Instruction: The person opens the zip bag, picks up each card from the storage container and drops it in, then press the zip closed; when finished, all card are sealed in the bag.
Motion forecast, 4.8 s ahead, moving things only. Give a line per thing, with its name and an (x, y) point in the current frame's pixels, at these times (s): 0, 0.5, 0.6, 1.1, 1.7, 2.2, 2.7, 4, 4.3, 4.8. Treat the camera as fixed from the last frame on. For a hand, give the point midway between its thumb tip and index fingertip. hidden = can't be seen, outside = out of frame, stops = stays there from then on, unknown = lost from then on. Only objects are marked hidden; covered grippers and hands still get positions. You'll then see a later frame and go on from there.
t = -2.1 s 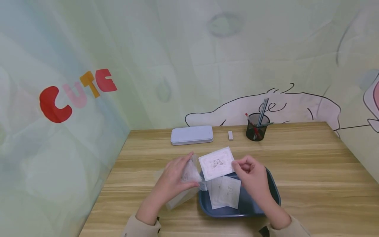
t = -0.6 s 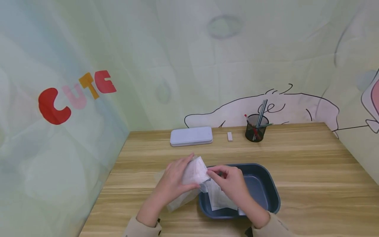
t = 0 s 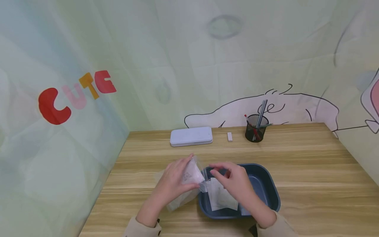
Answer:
white butterfly card: (227, 196) (227, 196) (227, 196) (229, 194) (232, 197) (234, 196) (233, 184) (218, 165) (215, 166) (209, 168)
right hand: (204, 168) (233, 177) (231, 182) (226, 189) (229, 193) (236, 185) (236, 174) (227, 162) (224, 163) (217, 165)

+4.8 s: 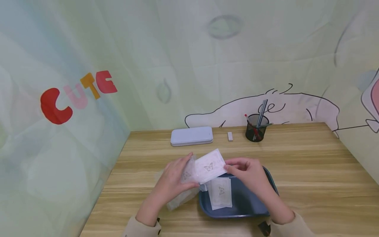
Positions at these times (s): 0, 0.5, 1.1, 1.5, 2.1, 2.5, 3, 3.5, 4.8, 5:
white butterfly card: (209, 167) (204, 167) (197, 171) (194, 172) (193, 174) stops
white butterfly card: (221, 193) (221, 193) (221, 193) (221, 193) (221, 193) (221, 193) (223, 193) (232, 194) (232, 184) (229, 172)
right hand: (217, 164) (211, 164) (202, 169) (197, 172) (204, 169) (219, 179) (219, 195) (230, 192) (229, 171) (229, 161)

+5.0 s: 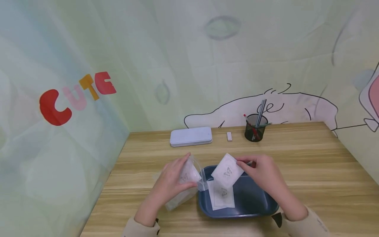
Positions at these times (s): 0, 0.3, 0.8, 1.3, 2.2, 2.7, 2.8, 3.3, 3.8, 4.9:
white butterfly card: (228, 172) (221, 162) (212, 164) (209, 165) (202, 168) (195, 171) (194, 172) (191, 175) (188, 175) (187, 175)
right hand: (228, 161) (227, 154) (219, 155) (216, 156) (207, 159) (196, 165) (194, 167) (191, 170) (215, 178) (223, 188)

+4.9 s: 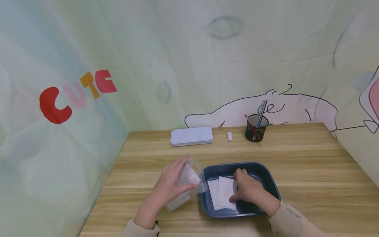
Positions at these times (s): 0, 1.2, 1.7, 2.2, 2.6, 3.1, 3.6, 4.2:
white butterfly card: (226, 193) (232, 199) (223, 172) (218, 164) (212, 166) (209, 168) (201, 172) (195, 175)
right hand: (224, 188) (230, 184) (229, 170) (226, 164) (220, 166) (215, 167) (204, 172) (196, 176)

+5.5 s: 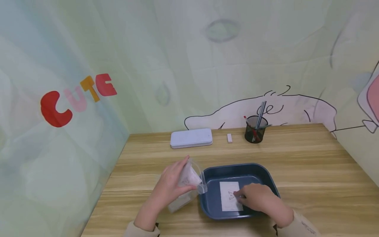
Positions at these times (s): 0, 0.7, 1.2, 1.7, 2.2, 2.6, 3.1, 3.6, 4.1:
white butterfly card: (231, 196) (235, 195) (235, 193) (230, 170) (214, 166) (209, 171) (202, 173) (196, 175) (192, 179)
right hand: (228, 197) (234, 189) (232, 184) (233, 163) (222, 163) (215, 168) (206, 167) (198, 173) (191, 176)

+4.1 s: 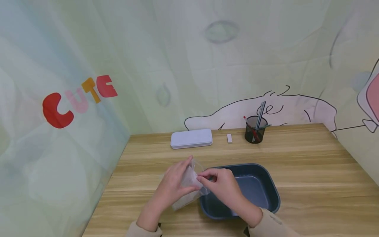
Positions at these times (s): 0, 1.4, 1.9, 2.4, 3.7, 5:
clear plastic zip bag: (186, 185) (214, 177) (222, 182) (220, 183) (214, 182) (191, 184)
white butterfly card: (191, 178) (215, 190) (223, 195) (221, 194) (213, 192) (194, 199)
left hand: (189, 171) (199, 157) (212, 160) (211, 161) (199, 160) (155, 153)
right hand: (191, 176) (215, 155) (218, 159) (215, 161) (217, 161) (208, 166)

